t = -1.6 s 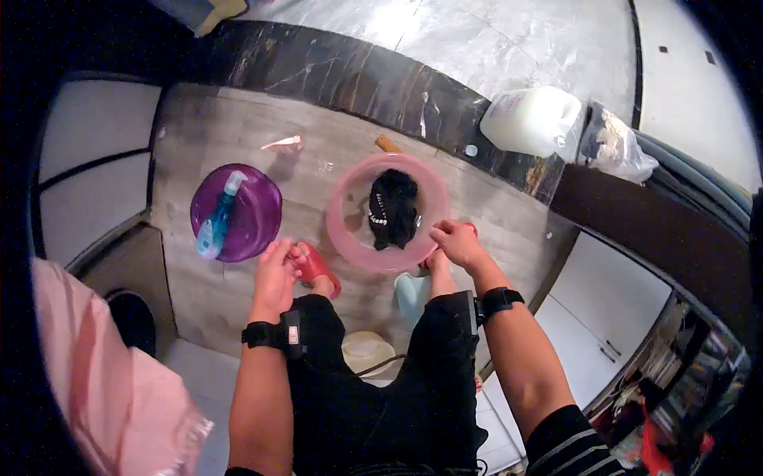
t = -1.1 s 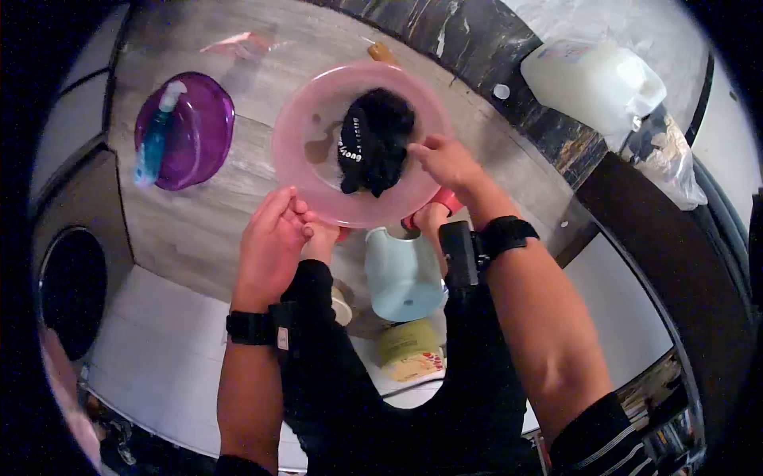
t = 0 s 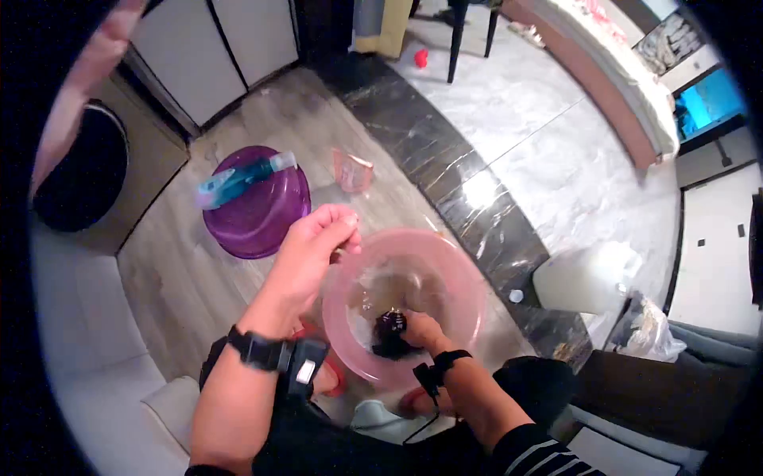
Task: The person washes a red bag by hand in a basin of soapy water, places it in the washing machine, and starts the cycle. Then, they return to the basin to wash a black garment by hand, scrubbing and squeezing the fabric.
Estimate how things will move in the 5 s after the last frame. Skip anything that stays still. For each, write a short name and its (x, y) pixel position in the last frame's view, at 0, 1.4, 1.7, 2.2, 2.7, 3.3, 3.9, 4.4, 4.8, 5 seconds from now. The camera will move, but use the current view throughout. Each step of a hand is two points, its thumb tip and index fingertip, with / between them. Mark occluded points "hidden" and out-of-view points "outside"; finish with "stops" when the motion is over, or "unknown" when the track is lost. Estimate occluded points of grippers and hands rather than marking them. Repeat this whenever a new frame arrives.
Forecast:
black garment with white lettering: (391, 333) (414, 324) (415, 319) (426, 296) hidden hidden hidden (438, 318) (432, 320) (430, 305)
left hand: (351, 218)/(357, 222) (409, 291)/(418, 308) (401, 321)/(399, 311) (374, 284)/(384, 264) (354, 275)/(355, 245) (364, 278)/(364, 249) (378, 278)/(390, 256) (401, 262)/(405, 259) (411, 278)/(444, 294) (415, 283)/(441, 295)
right hand: (403, 330)/(404, 319) (414, 314)/(413, 308) (429, 283)/(421, 284) (399, 326)/(403, 313) (400, 326)/(398, 303) (388, 327)/(392, 302) (396, 328)/(403, 305) (452, 344)/(455, 296) (435, 320)/(445, 298) (423, 320)/(435, 293)

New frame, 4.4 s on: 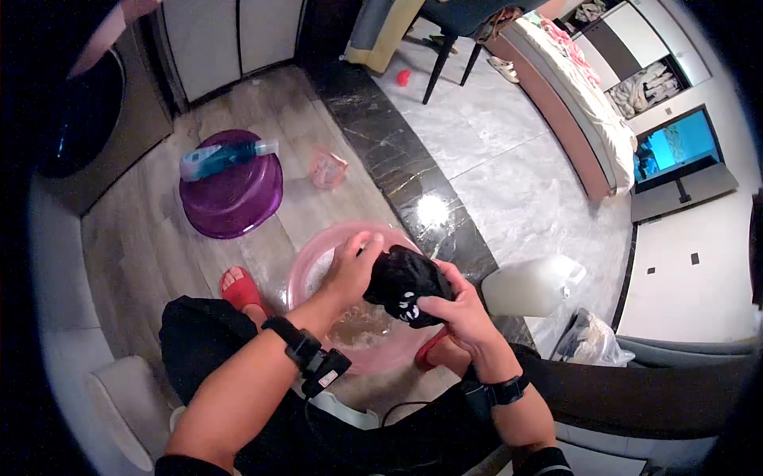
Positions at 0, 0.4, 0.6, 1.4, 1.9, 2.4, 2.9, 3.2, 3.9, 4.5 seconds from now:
black garment with white lettering: (405, 286) (398, 290) (396, 277) (397, 282) (414, 273) (426, 269) (420, 278) (406, 276) (420, 288) (414, 311)
left hand: (376, 234)/(376, 238) (383, 249)/(409, 269) (385, 256)/(405, 272) (388, 258)/(401, 273) (361, 234)/(366, 252) (347, 259)/(339, 254) (405, 293)/(408, 278) (394, 268)/(409, 251) (387, 265)/(378, 243) (388, 312)/(377, 303)
right hand: (419, 304)/(421, 266) (401, 289)/(409, 273) (391, 287)/(401, 267) (390, 286)/(398, 279) (478, 255)/(458, 256) (502, 246)/(487, 246) (445, 272)/(437, 259) (418, 288)/(407, 276) (442, 285)/(439, 273) (447, 294)/(447, 276)

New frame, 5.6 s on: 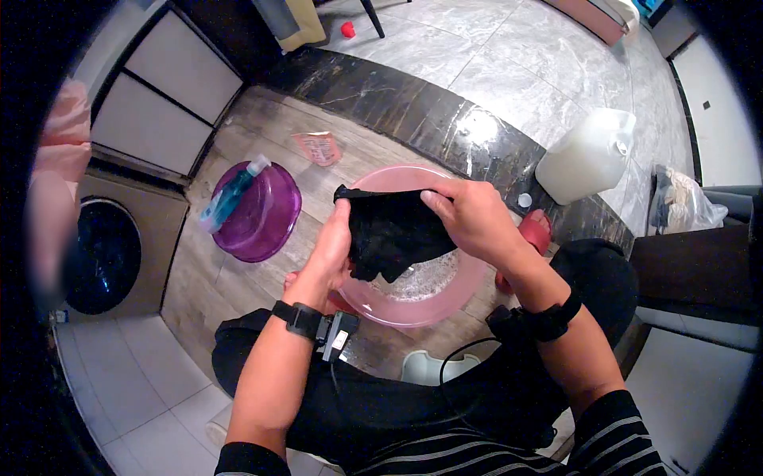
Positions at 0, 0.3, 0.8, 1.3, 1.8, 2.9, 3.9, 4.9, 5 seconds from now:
black garment with white lettering: (393, 232) (389, 224) (421, 226) (408, 230) (388, 210) (386, 197) (365, 215) (374, 226) (366, 225)
left hand: (344, 200)/(369, 205) (354, 204)/(377, 209) (401, 263)/(401, 256) (380, 217)/(406, 221) (387, 215)/(392, 211) (334, 219)/(326, 209) (282, 210)/(283, 204) (364, 218)/(367, 194) (349, 220)/(358, 189)
right hand: (429, 199)/(429, 190) (436, 179)/(430, 170) (442, 157)/(431, 157) (437, 169)/(427, 163) (415, 179)/(400, 173) (452, 151)/(447, 158) (436, 207)/(441, 192) (393, 221)/(395, 163) (380, 263)/(368, 217)

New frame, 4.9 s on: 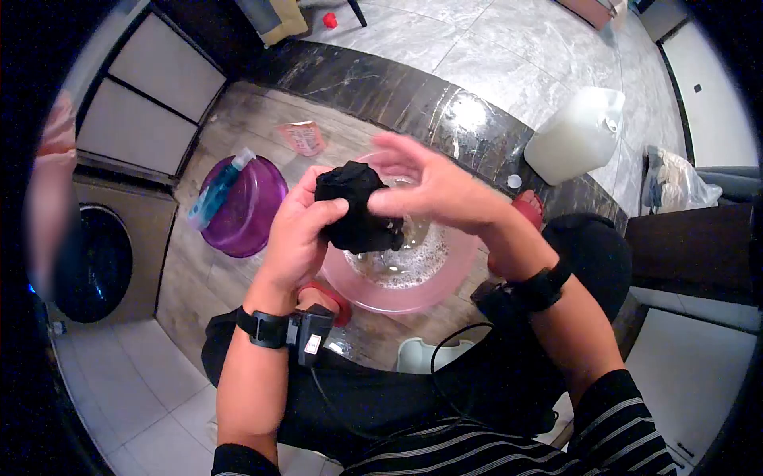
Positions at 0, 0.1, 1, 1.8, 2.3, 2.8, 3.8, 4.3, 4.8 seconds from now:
black garment with white lettering: (356, 208) (348, 208) (380, 218) (419, 222) hidden hidden (377, 216) (379, 189) (368, 196)
left hand: (345, 200)/(348, 176) (329, 202)/(337, 171) (296, 203)/(293, 200) (268, 213)/(263, 200) (269, 222)/(261, 206) (270, 219)/(263, 202) (342, 182)/(359, 183) (329, 154)/(368, 154) (337, 177)/(376, 179)
right hand: (376, 203)/(376, 144) (365, 247)/(351, 200) (404, 237)/(401, 223) (420, 253)/(422, 244) (356, 264)/(359, 260) (429, 247)/(434, 236) (386, 236)/(374, 209) (406, 174)/(389, 136) (359, 203)/(368, 180)

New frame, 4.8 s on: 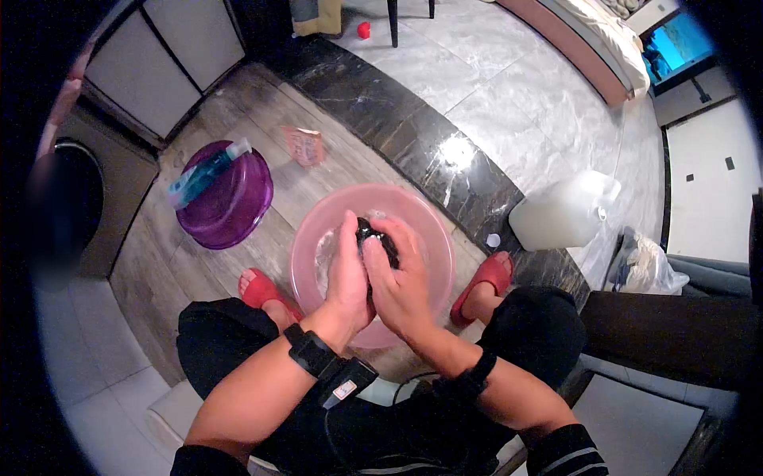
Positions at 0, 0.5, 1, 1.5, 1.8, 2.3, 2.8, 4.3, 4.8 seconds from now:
black garment with white lettering: (374, 243) (388, 242) (378, 245) (353, 235) (378, 254) (396, 235) (367, 230) (357, 240) (345, 234)
left hand: (347, 216)/(385, 227) (353, 201)/(377, 201) (347, 198)/(371, 209) (325, 189)/(355, 201) (365, 211)/(379, 216) (346, 206)/(349, 202) (337, 201)/(366, 199) (333, 215)/(366, 212) (322, 191)/(360, 198)
right hand: (365, 250)/(378, 227) (417, 195)/(390, 203) (355, 240)/(366, 220) (362, 243)/(371, 212) (392, 207)/(390, 206) (443, 183)/(417, 193) (439, 187)/(422, 186) (348, 264)/(354, 221) (372, 215)/(369, 208)

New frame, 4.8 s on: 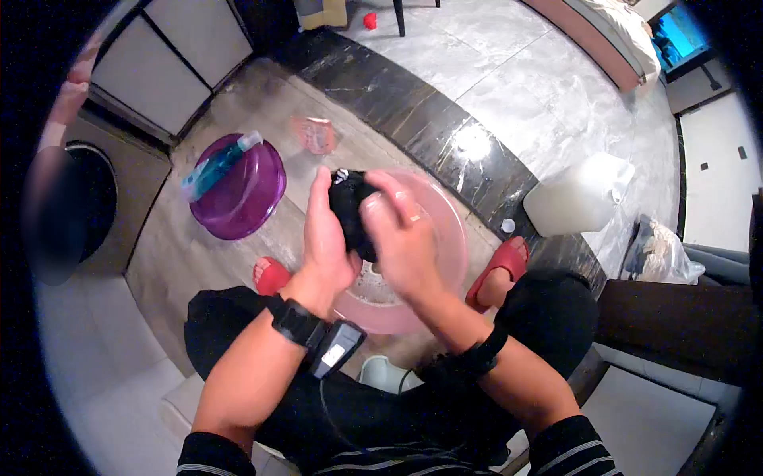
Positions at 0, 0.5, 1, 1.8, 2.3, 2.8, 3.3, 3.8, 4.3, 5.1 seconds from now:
black garment with white lettering: (352, 213) (383, 217) (403, 232) hidden hidden hidden (390, 247) (389, 247) (386, 254) (395, 251)
left hand: (328, 172)/(366, 177) (361, 185)/(381, 188) (316, 175)/(321, 161) (277, 171)/(286, 157) (272, 168)/(278, 153) (294, 173)/(297, 157) (329, 191)/(340, 183) (334, 199)/(388, 222) (368, 211)/(384, 211) (375, 212)/(401, 222)
right hand: (377, 192)/(375, 187) (418, 166)/(396, 182) (413, 192)/(415, 197) (389, 289)/(377, 283) (406, 255)/(406, 244) (418, 268)/(423, 255) (407, 261)/(406, 237) (409, 274)/(405, 228) (383, 230)/(393, 211) (413, 194)/(396, 208)

